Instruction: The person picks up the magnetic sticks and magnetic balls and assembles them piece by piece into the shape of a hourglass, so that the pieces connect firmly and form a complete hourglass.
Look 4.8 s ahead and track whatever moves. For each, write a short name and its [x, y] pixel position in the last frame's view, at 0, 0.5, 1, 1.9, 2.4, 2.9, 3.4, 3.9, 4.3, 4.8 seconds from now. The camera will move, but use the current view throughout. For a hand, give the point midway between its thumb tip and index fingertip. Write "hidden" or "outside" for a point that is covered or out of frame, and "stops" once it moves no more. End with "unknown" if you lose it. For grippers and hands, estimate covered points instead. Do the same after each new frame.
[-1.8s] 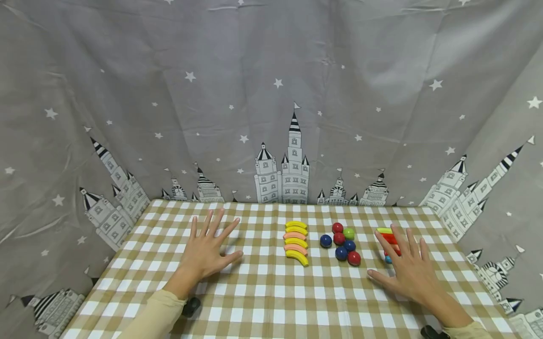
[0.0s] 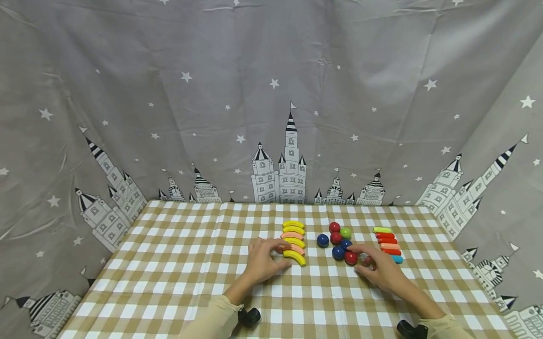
yellow curved magnetic stick: [295, 255] [297, 258] [295, 263] [295, 267] [297, 268] [292, 266] [291, 267] [293, 268] [292, 268] [278, 271]
red magnetic ball: [350, 258] [350, 260] [352, 260] [353, 262] [352, 262] [345, 263] [322, 269] [310, 268] [308, 268] [294, 270]
left hand: [282, 254] [281, 257] [278, 263] [290, 266] [292, 268] [288, 265] [287, 267] [287, 267] [287, 267] [272, 270]
right hand: [341, 257] [339, 259] [341, 260] [341, 260] [340, 261] [333, 262] [310, 267] [298, 266] [296, 267] [281, 270]

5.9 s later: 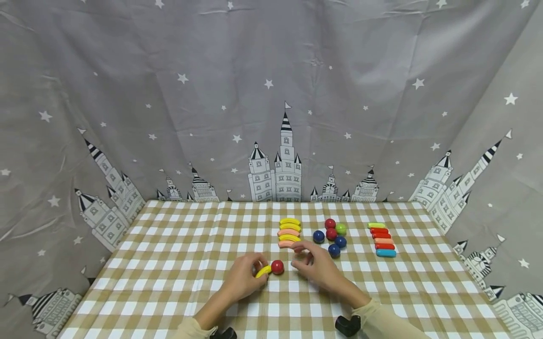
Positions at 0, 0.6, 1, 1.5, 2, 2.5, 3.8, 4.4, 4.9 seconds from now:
yellow curved magnetic stick: [264, 270] [265, 270] [265, 270] [256, 283] [256, 285] [256, 285] [257, 284] [259, 285] [261, 286]
pink curved magnetic stick: [288, 244] [290, 244] [290, 244] [293, 253] [295, 259] [295, 259] [298, 258] [302, 261] [294, 262]
left hand: [257, 270] [267, 265] [270, 266] [264, 266] [263, 265] [263, 265] [263, 265] [266, 265] [268, 264]
right hand: [281, 254] [284, 245] [282, 246] [288, 256] [290, 263] [281, 258] [285, 257] [289, 259] [283, 261]

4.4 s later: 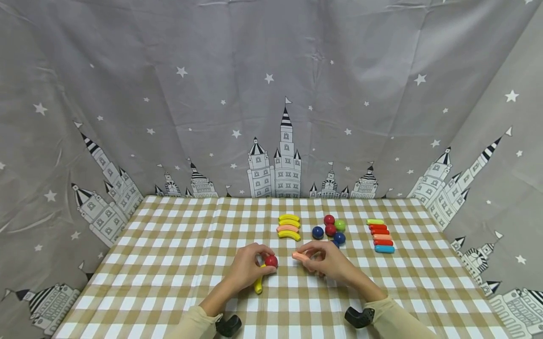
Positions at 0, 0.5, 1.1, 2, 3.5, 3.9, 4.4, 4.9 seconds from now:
yellow curved magnetic stick: [259, 281] [260, 281] [265, 285] [270, 289] [276, 295] stops
red magnetic ball: [271, 262] [273, 262] [275, 261] [274, 266] [274, 269] [273, 272] [271, 275] [270, 278]
pink curved magnetic stick: [301, 257] [294, 258] [290, 259] [289, 259] [288, 261] [289, 261] [289, 261] [283, 259]
left hand: [265, 261] [267, 261] [269, 261] [268, 264] [278, 261] [284, 260] [286, 260] [281, 258]
right hand: [288, 255] [282, 258] [279, 259] [282, 256] [322, 247] [321, 247] [322, 249] [324, 251]

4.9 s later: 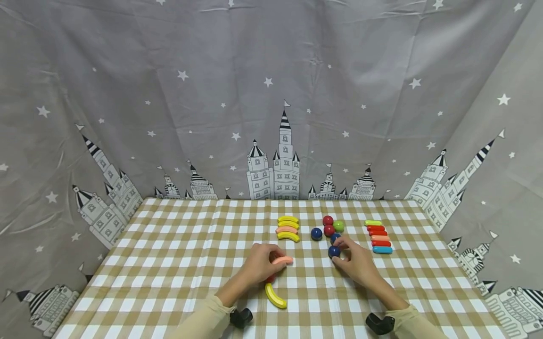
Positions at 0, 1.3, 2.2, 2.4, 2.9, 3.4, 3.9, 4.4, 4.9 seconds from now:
yellow curved magnetic stick: [274, 298] [277, 298] [278, 298] [278, 299] [285, 302] [285, 303] stops
red magnetic ball: [269, 279] [267, 279] [268, 280] [268, 280] [271, 284] [271, 286] [269, 292] stops
pink curved magnetic stick: [283, 260] [278, 259] [277, 258] [277, 258] [278, 261] [277, 262] stops
dark blue magnetic ball: [334, 252] [325, 258] [295, 256] [293, 256] [292, 258] [291, 259] [285, 261] stops
left hand: [280, 258] [274, 255] [272, 255] [273, 256] [273, 260] [273, 260] [267, 264] [273, 262] [278, 260]
right hand: [323, 251] [313, 257] [285, 254] [282, 255] [281, 256] [281, 258] [287, 248] [282, 239] [281, 238]

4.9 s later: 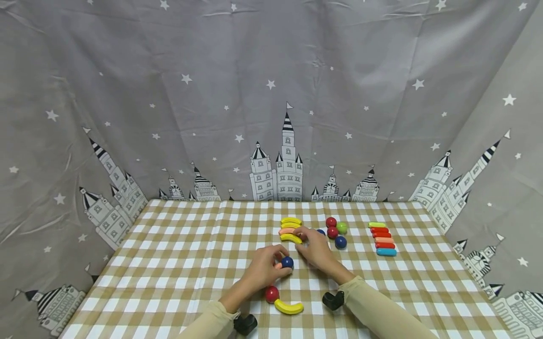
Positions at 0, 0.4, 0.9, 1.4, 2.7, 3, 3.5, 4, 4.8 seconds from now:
pink curved magnetic stick: [277, 266] [275, 267] [275, 268] [275, 268] [275, 268] [275, 268] [273, 277] stops
yellow curved magnetic stick: [292, 237] [293, 243] [306, 253] [314, 256] [315, 250] [315, 252] [318, 255] [312, 257] [301, 259]
right hand: [284, 240] [286, 244] [300, 255] [305, 258] [301, 251] [301, 251] [305, 254] [300, 257] [289, 259]

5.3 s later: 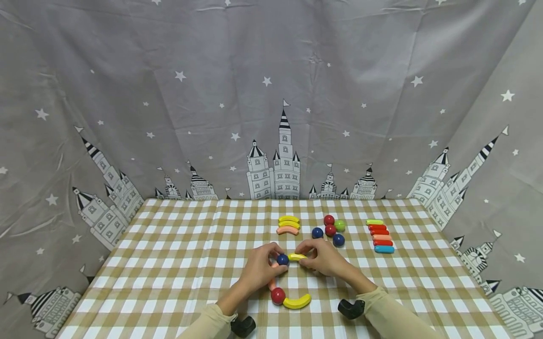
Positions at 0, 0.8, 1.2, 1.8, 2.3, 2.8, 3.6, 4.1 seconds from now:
yellow curved magnetic stick: [299, 303] [304, 301] [305, 300] [312, 297] stops
red magnetic ball: [278, 296] [284, 297] [284, 297] [291, 299] [295, 301] stops
pink curved magnetic stick: [272, 278] [274, 281] [275, 281] [278, 288] stops
left hand: [276, 260] [275, 262] [275, 262] [273, 264] [273, 267] [276, 263] [287, 257] [284, 258]
right hand: [287, 257] [287, 257] [296, 254] [325, 243] stops

